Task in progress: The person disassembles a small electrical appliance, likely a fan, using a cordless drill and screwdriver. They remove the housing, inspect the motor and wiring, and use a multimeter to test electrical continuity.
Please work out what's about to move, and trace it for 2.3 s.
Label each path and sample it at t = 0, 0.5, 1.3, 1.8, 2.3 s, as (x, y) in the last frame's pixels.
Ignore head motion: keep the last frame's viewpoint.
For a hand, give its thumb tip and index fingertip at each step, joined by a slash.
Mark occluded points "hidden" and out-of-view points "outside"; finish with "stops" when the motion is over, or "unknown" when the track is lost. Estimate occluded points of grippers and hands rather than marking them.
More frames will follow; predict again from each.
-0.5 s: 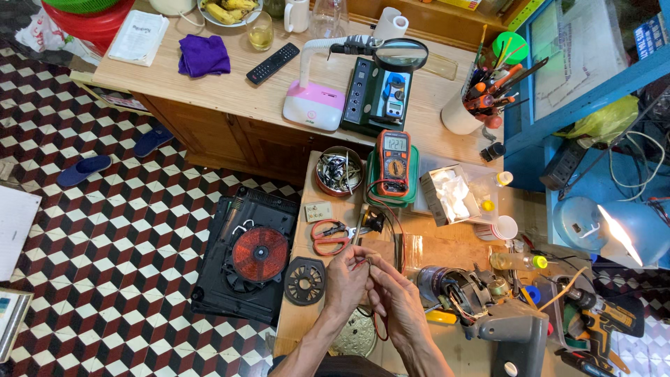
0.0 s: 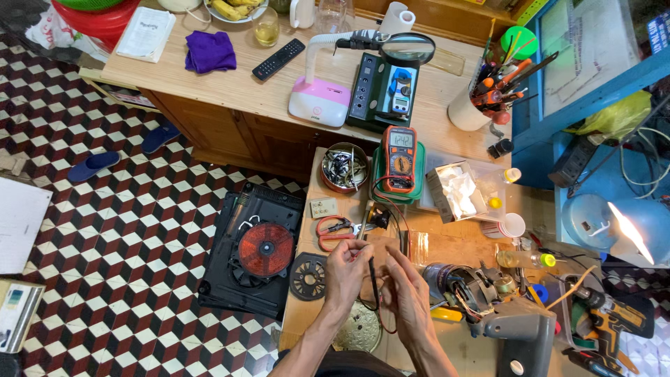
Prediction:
black multimeter probe: (373, 279) (389, 250) (397, 289) (397, 289) hidden
red multimeter probe: hidden (342, 241) (373, 235) stops
small black capacitor with wires: hidden hidden (386, 298) (396, 294) (403, 270)
left hand: (368, 250)/(366, 249) (333, 227)/(340, 236) (336, 116)/(346, 115) (361, 283)/(380, 301) (301, 316)/(316, 328)
right hand: (391, 263)/(388, 250) (386, 258)/(399, 252) (378, 316)/(377, 306) (397, 297)/(380, 298) (393, 280)/(385, 280)

